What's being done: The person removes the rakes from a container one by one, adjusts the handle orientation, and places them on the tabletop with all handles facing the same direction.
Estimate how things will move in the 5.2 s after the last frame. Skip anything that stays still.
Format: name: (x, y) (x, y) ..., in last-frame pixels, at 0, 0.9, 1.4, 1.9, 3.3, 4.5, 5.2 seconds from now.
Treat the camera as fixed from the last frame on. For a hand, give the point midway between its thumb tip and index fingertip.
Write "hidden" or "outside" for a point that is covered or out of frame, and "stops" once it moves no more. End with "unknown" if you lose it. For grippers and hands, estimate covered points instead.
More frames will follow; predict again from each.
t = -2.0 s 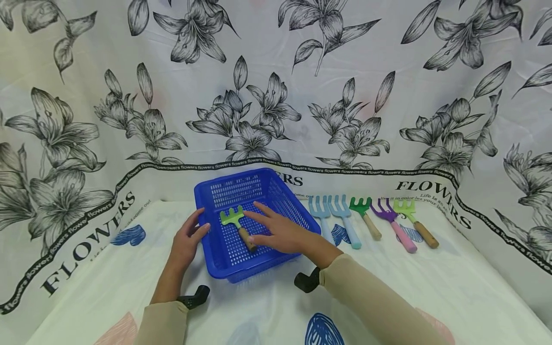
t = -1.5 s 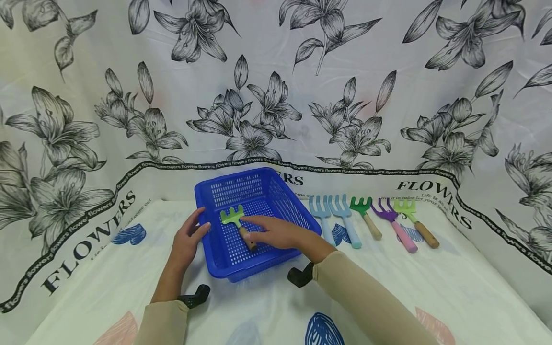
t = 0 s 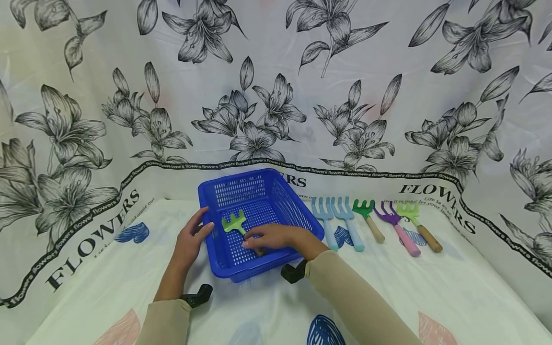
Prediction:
light green toy rake with wooden handle: (244, 234) (245, 234) (249, 227) (254, 225) (252, 225) (302, 207) (334, 204)
right hand: (238, 243) (237, 250) (245, 239) (250, 229) (263, 216) (323, 211) (354, 210)

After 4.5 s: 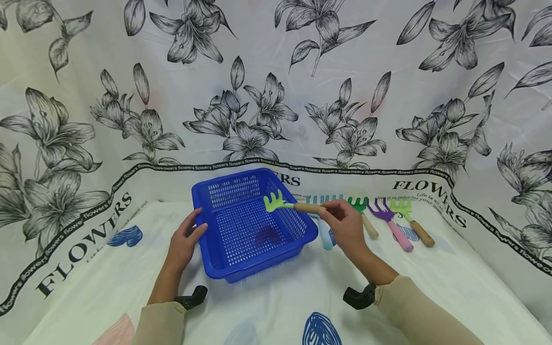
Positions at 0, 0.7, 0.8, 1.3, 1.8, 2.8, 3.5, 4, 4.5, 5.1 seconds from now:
light green toy rake with wooden handle: (295, 206) (327, 202) (331, 203) (357, 208) (379, 212) (420, 218) (440, 225) (438, 227) (434, 228) (433, 229)
right hand: (316, 209) (347, 207) (352, 208) (377, 213) (401, 218) (445, 226) (464, 236) (461, 244) (452, 250) (454, 251)

